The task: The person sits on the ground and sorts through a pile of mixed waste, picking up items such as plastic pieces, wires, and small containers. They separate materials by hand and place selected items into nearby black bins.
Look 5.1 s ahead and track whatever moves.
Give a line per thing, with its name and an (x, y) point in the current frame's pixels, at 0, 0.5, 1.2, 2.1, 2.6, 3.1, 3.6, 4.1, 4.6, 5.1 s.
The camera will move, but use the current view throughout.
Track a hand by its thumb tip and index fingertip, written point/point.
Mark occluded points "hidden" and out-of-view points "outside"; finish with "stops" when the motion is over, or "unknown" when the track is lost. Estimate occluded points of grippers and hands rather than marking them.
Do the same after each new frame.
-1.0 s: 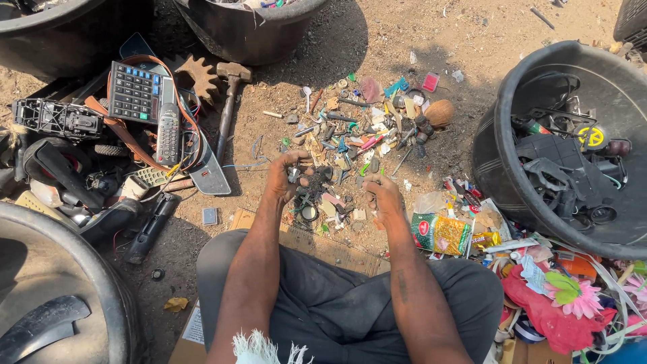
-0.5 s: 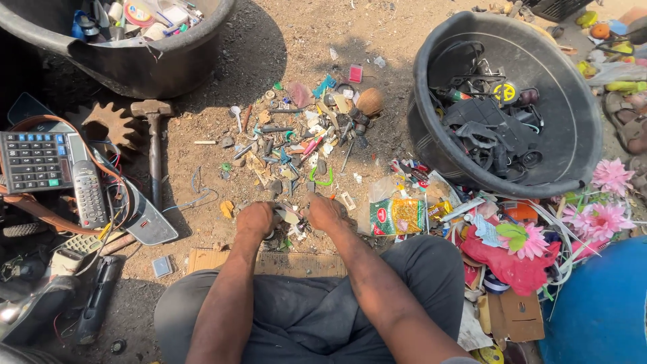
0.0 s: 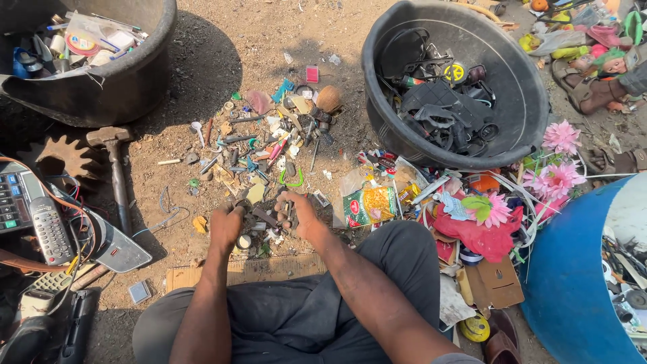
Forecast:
handful of small plastic scraps: (284, 214) (272, 226) (277, 222) (297, 211) (301, 208) hidden hidden hidden hidden hidden
clump of dark mixed debris: (261, 217) (267, 233) (274, 223) (257, 227) (257, 227) (266, 222) (262, 222) (271, 225) (249, 219) (260, 220)
left hand: (243, 211)/(244, 212) (267, 222)/(261, 226) (256, 203)/(261, 203) (219, 229)/(223, 230) (229, 207)/(233, 208) (247, 209)/(249, 205) (239, 207)/(238, 201) (256, 224)/(256, 220) (228, 199)/(230, 196) (243, 217)/(247, 208)
right hand: (287, 191)/(280, 197) (272, 207)/(267, 218) (273, 204)/(266, 208) (299, 188)/(291, 192) (307, 186)/(299, 187) (575, 207)/(554, 194) (294, 224)/(295, 210) (290, 212)/(286, 208) (318, 198)/(328, 193) (278, 201)/(280, 202)

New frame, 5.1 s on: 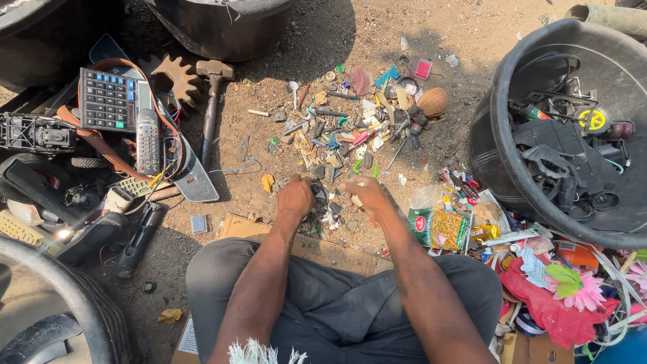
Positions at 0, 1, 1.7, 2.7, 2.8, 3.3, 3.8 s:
handful of pale plastic scraps: (356, 199) (342, 197) (371, 186) (337, 201) (344, 201) (353, 211) hidden
clump of dark mixed debris: (318, 197) (313, 189) (317, 194) (321, 195) (326, 198) (287, 192) (309, 201)
left hand: (305, 189)/(311, 182) (307, 179)/(301, 180) (317, 180)/(312, 168) (320, 175)/(324, 180) (325, 177)/(328, 183) (262, 152)/(265, 164) (298, 191)/(296, 190)
right hand: (346, 188)/(347, 189) (332, 189)/(333, 189) (365, 172)/(362, 171) (335, 181)/(332, 181) (351, 178)/(341, 186) (364, 189)/(355, 193) outside

